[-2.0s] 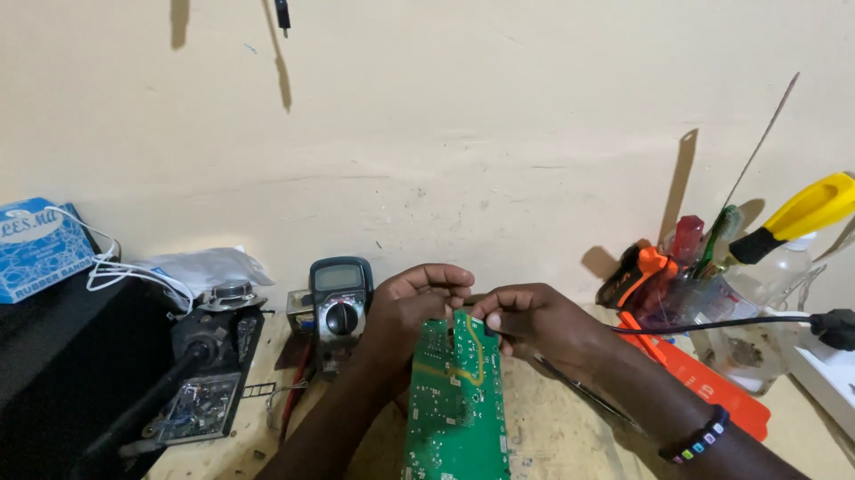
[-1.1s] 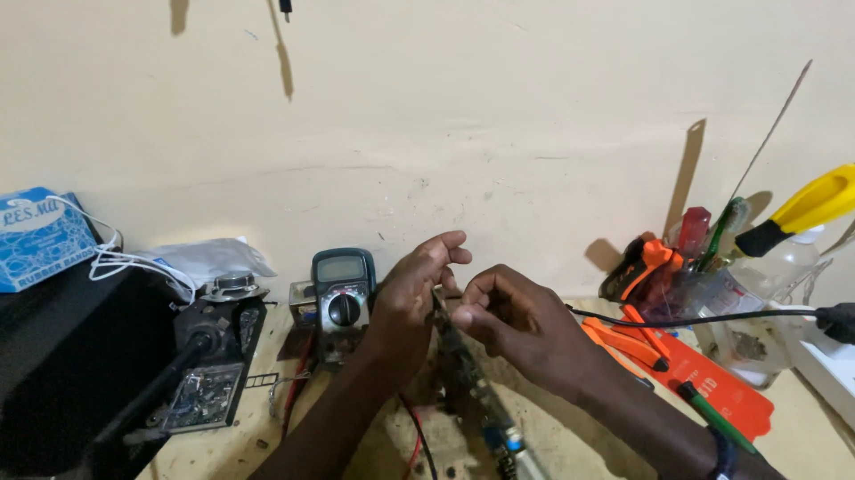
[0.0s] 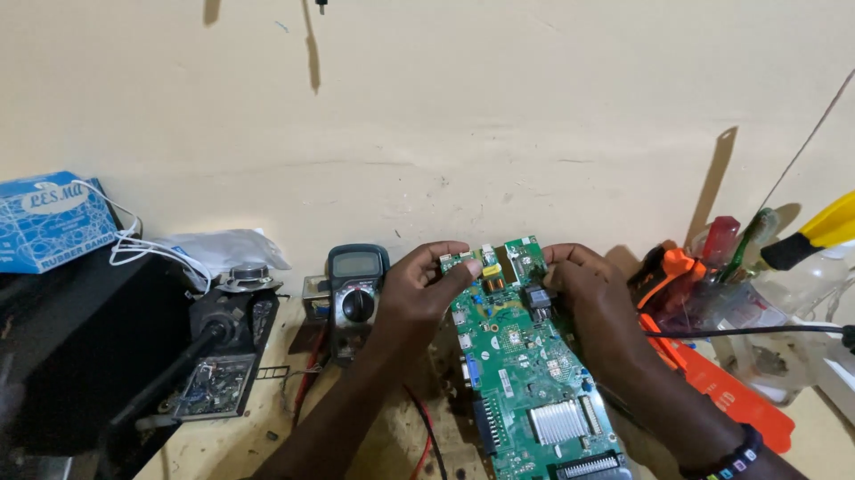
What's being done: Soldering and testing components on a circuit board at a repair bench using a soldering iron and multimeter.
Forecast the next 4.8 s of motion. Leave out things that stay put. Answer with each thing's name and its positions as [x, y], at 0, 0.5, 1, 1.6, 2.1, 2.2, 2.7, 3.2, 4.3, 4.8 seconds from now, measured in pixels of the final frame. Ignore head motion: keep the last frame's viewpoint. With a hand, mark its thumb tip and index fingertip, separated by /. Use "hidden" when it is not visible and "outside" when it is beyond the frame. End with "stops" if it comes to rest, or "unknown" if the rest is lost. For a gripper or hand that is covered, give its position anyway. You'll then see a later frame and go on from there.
left hand: [475, 262]/[468, 245] [476, 261]/[469, 241] [471, 262]/[471, 238] [466, 256]/[472, 235] [468, 256]/[475, 240] [472, 257]/[478, 243] [476, 261]/[482, 243] [477, 263]/[479, 249] [449, 239]/[495, 261] [434, 242]/[459, 251]
right hand: [544, 278]/[527, 262] [548, 281]/[530, 261] [550, 290]/[531, 265] [555, 278]/[539, 253] [552, 279]/[538, 257] [552, 281]/[537, 260] [549, 286]/[535, 263] [543, 291]/[530, 268] [563, 265]/[544, 267] [569, 264]/[554, 263]

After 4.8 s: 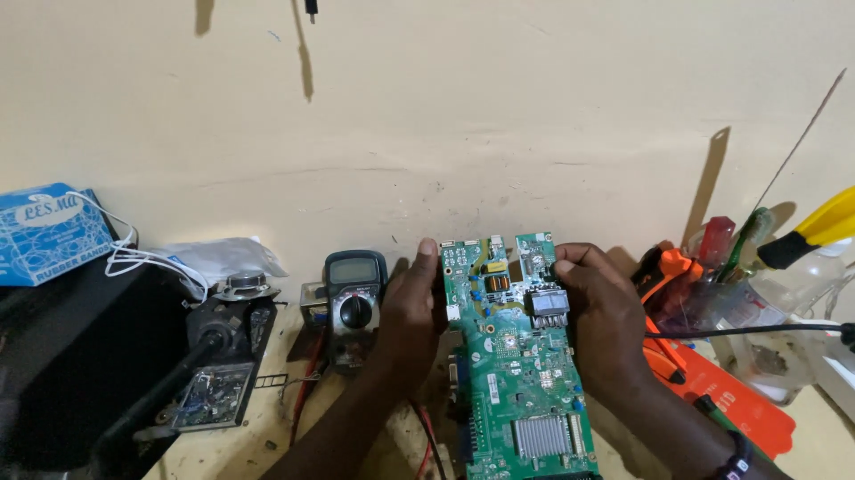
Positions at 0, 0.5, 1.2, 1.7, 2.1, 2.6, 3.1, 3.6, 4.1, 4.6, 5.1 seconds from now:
green circuit board: [520, 376] [526, 366] [509, 362] [508, 360] [508, 361] [504, 361] [501, 360] [501, 364] [516, 370] [522, 349] [523, 351]
left hand: [430, 247]/[455, 255] [475, 251]/[466, 314] [456, 250]/[482, 265] [461, 250]/[483, 252] [454, 251]/[481, 271] [461, 253]/[483, 275] [461, 244]/[487, 277] [445, 257]/[473, 255] [464, 260]/[439, 308] [498, 302]/[463, 320] [504, 305]/[487, 326]
right hand: [566, 267]/[550, 266] [580, 260]/[572, 248] [550, 264]/[541, 253] [543, 265]/[532, 254] [542, 269]/[530, 262] [544, 269]/[535, 271] [547, 270]/[539, 274] [554, 260]/[540, 268] [558, 259]/[542, 266] [581, 246]/[572, 249] [579, 246]/[571, 251]

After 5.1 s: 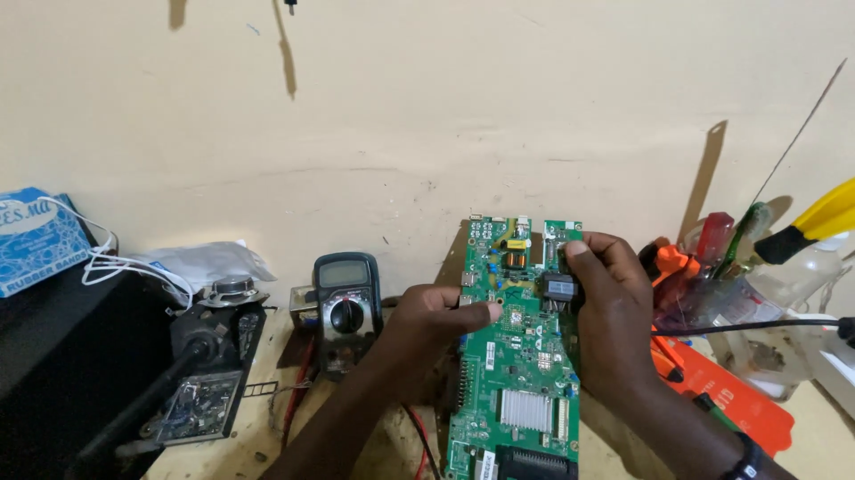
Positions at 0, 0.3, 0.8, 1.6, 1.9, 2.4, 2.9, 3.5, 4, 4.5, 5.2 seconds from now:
green circuit board: [518, 356] [509, 365] [487, 365] [492, 393] [525, 376] [511, 373] [503, 371] [520, 375] [500, 382] [476, 386] [514, 390]
left hand: [498, 309]/[481, 331] [493, 318]/[442, 326] [478, 312]/[433, 311] [497, 321]/[497, 283] [501, 307]/[502, 288] [479, 317]/[488, 300] [487, 316]/[485, 301] [431, 358]/[422, 347] [479, 330]/[450, 322] [479, 338]/[428, 336] [490, 340]/[466, 334]
right hand: [574, 246]/[566, 251] [551, 250]/[554, 263] [575, 232]/[572, 278] [454, 264]/[458, 256] [264, 338]/[265, 346] [291, 380]/[298, 378] [293, 358]/[298, 357] [297, 349]/[299, 352] [298, 335]/[285, 328] [234, 450]/[260, 443] [396, 299]/[373, 286]

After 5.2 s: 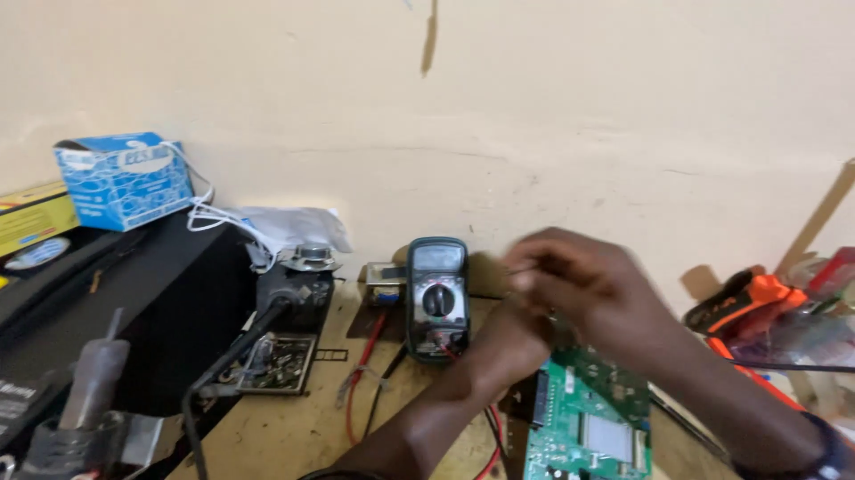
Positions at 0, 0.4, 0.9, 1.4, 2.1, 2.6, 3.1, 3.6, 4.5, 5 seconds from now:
green circuit board: [593, 393] [583, 409] [576, 411] stops
left hand: [569, 341]/[539, 333] [579, 350]/[527, 345] [561, 363]/[517, 371] [581, 304]/[593, 302] [582, 309]/[589, 309] [580, 300]/[574, 279] [586, 319]/[589, 292] [582, 309]/[578, 286] [597, 317]/[598, 294] [591, 315]/[589, 293]
right hand: [520, 284]/[497, 270] [596, 304]/[588, 298] [590, 310]/[585, 296] [594, 313]/[596, 301] [597, 313]/[597, 310] [599, 307]/[581, 308] [598, 308]/[589, 326] [604, 308]/[587, 310] stops

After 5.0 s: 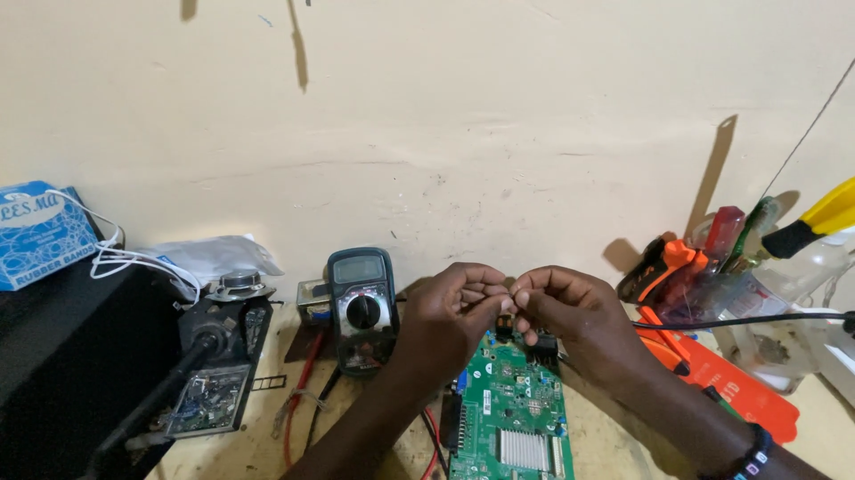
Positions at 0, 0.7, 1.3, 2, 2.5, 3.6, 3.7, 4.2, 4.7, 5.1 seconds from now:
black soldering iron: [172, 377] [172, 377] [172, 377] [172, 377] [172, 377] [103, 417] [78, 425] [579, 243] [570, 266] [566, 279]
tiny electronic component with wire leads: [512, 296] [514, 298] [512, 303] [511, 301] [512, 306] [497, 307] [497, 305] [481, 292] stops
left hand: [508, 301]/[504, 280] [511, 304]/[511, 293] [514, 307]/[514, 295] [506, 301]/[511, 294] [505, 306]/[508, 296] [498, 313]/[501, 307] [495, 310]/[496, 308] [480, 293]/[482, 293] stops
right hand: [520, 292]/[512, 293] [521, 300]/[520, 298] [523, 308]/[518, 302] [520, 306]/[513, 301] [517, 305]/[516, 304] [129, 407]/[127, 405] [94, 421]/[106, 417] [592, 211]/[582, 227] [566, 256]/[573, 261] [540, 279]/[563, 273]

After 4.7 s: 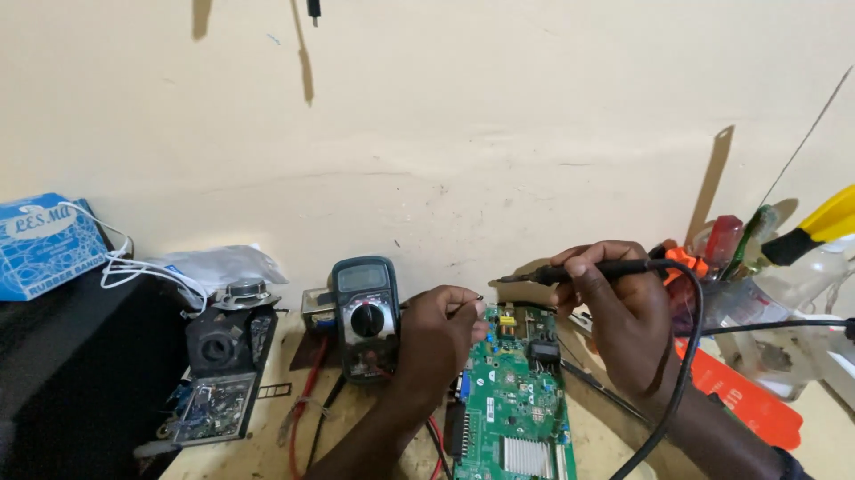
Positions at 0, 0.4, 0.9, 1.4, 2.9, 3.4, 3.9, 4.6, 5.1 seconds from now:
black soldering iron: [574, 273] [570, 286] [565, 293] [559, 296] [559, 296] [567, 288] [561, 296] stops
right hand: [570, 263]/[577, 269] [545, 287]/[567, 280] [540, 299]/[555, 292] [537, 302]/[550, 295] [536, 305]/[549, 296] [548, 296]/[561, 286] [541, 302]/[554, 292] stops

